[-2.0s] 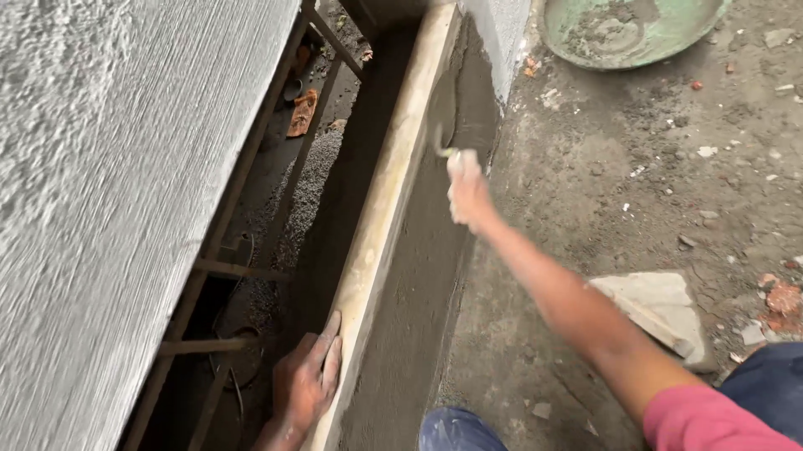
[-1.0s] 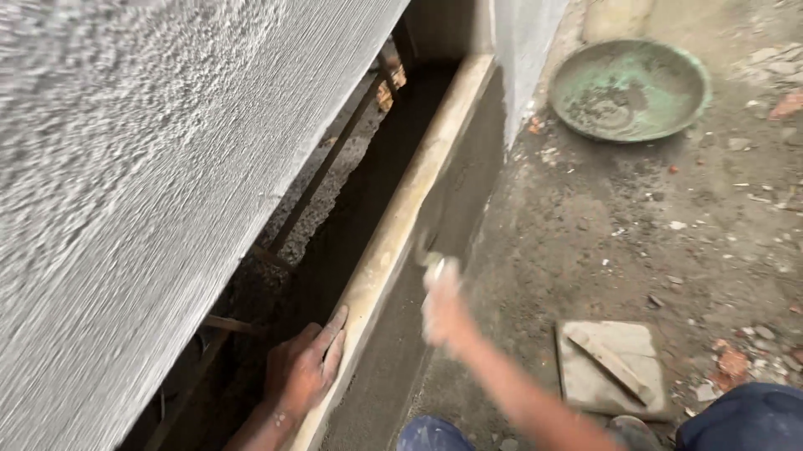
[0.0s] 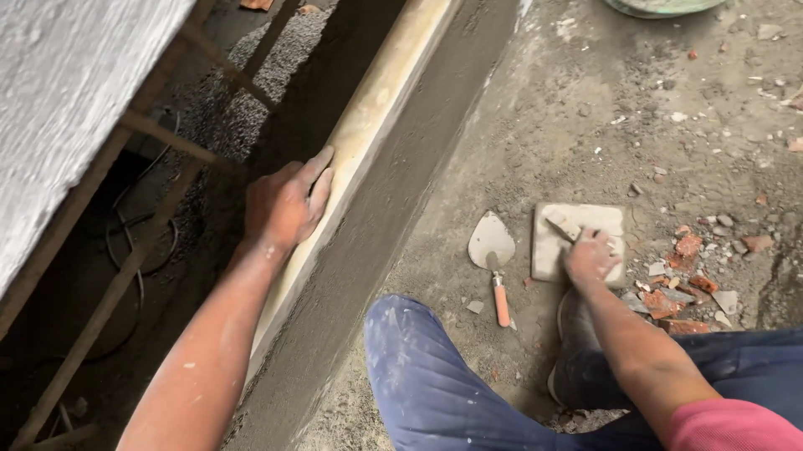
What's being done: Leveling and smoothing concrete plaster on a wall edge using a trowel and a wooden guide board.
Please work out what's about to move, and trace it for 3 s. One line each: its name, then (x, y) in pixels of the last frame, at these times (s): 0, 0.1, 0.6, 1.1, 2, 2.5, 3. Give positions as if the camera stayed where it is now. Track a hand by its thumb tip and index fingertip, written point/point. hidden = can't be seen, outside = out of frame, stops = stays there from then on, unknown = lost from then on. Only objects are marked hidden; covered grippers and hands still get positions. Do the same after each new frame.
square plastering float with handle: (577, 242) (575, 241) (446, 204) (474, 100) (516, 48) (488, 56) (507, 69)
left hand: (331, 173)/(330, 150) (330, 174)/(328, 151) (335, 190)/(334, 159) (340, 220)/(343, 187) (334, 254)/(336, 223) unknown
right hand: (559, 243)/(588, 230) (568, 245)/(591, 233) (443, 213)/(459, 199) (436, 147)/(462, 130) (485, 84)/(504, 67) (450, 105)/(474, 81) (512, 72)/(520, 66)

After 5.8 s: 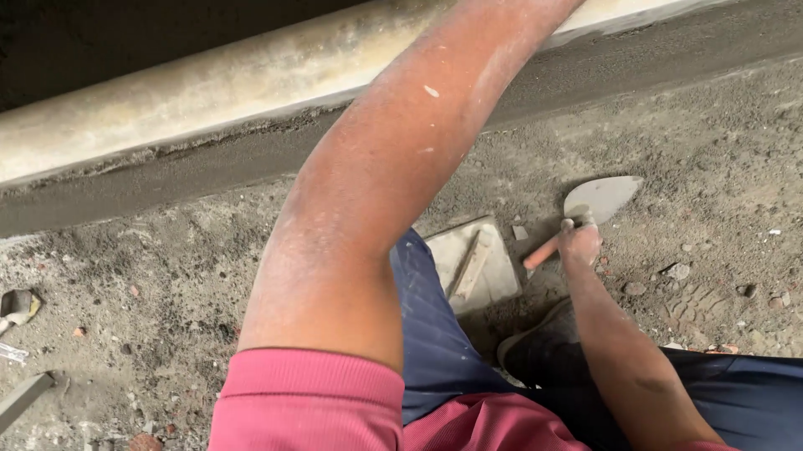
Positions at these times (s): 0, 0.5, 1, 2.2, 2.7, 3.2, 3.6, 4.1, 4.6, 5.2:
steel trowel with orange handle: (587, 210) (540, 208) (529, 186) (447, 203) (489, 362) (422, 222) (400, 148) (346, 100) (432, 75) (552, 59)
right hand: (562, 223)/(572, 224) (542, 231)/(552, 237) (548, 205)/(556, 199) (466, 226)/(475, 210) (483, 323)/(498, 309) (443, 254)/(458, 235) (414, 207)/(431, 189) (390, 145)/(396, 133) (456, 137)/(461, 114) (585, 110)/(606, 80)

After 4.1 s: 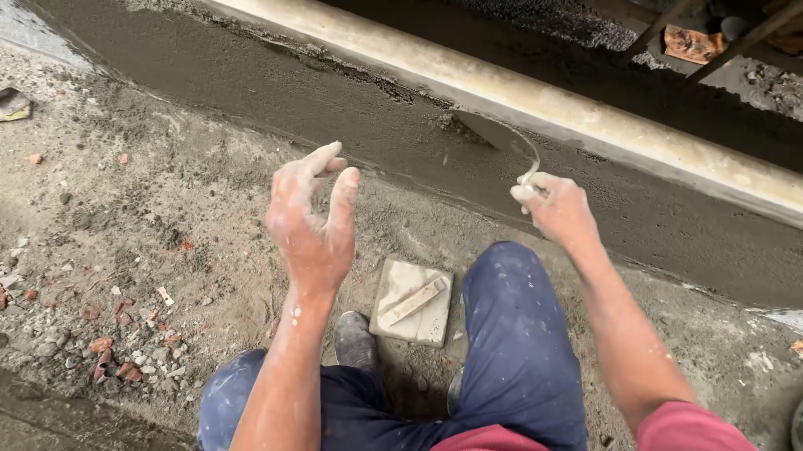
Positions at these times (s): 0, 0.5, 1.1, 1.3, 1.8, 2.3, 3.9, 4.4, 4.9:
steel trowel with orange handle: (512, 145) (579, 169) (648, 214) (674, 205) (707, 220) (524, 184) (385, 235) (458, 245) (460, 230)
left hand: (353, 173)/(335, 149) (372, 165)/(357, 140) (496, 122)/(487, 75) (496, 115)/(484, 85) (489, 114)/(479, 88) (382, 49)/(375, 42) unknown
right hand: (517, 191)/(519, 188) (566, 215)/(572, 206) (655, 257)/(672, 250) (689, 247)/(695, 250) (699, 271)/(715, 264) (527, 235)/(546, 220) (396, 240)/(393, 246) (469, 259)/(469, 261) (475, 246)/(475, 240)

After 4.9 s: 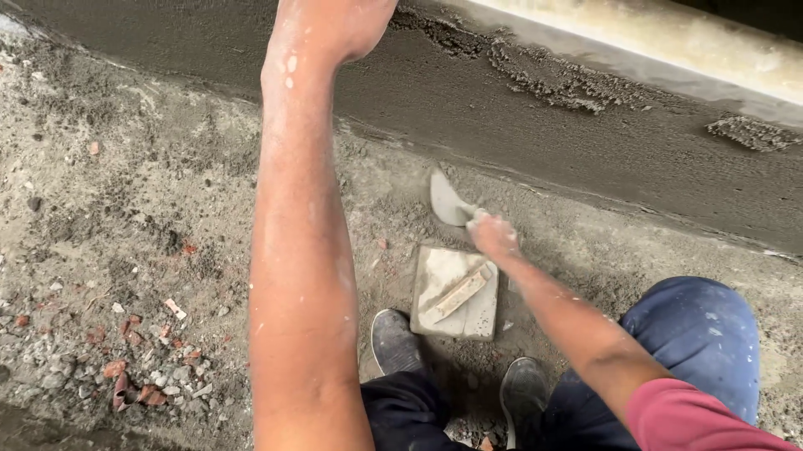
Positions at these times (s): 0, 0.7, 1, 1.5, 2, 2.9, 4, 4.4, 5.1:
steel trowel with orange handle: (454, 207) (422, 229) (446, 302) (437, 215) (461, 125) (480, 111) (458, 105) (302, 73) (427, 58)
right hand: (473, 222)/(471, 215) (459, 246)/(466, 239) (475, 286)/(464, 296) (471, 247)/(478, 230) (454, 189)/(459, 179) (482, 176)/(495, 163) (465, 173)/(482, 159) (336, 149)/(343, 143) (454, 138)/(458, 151)

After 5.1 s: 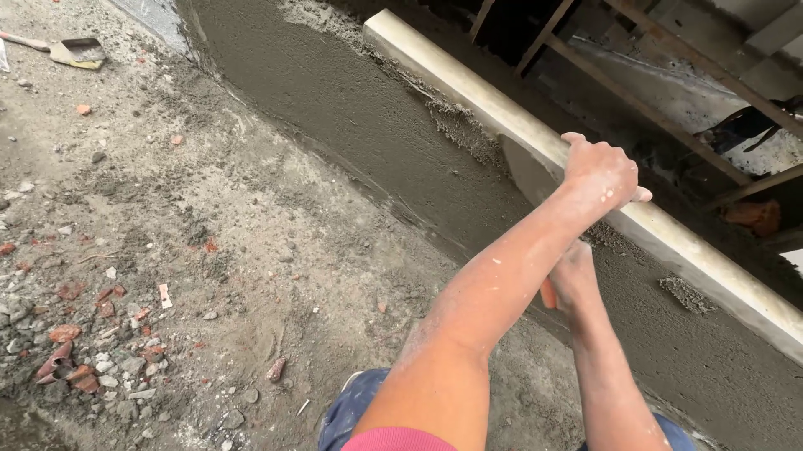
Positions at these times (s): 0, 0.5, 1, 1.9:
steel trowel with orange handle: (533, 182) (412, 139) (417, 132) (473, 221)
left hand: (649, 198)/(607, 190) (657, 208)/(617, 187) (668, 203)/(620, 194) (677, 211)/(629, 197)
right hand: (533, 235)/(529, 247) (396, 193)/(405, 183) (388, 177)/(399, 165) (463, 269)/(479, 242)

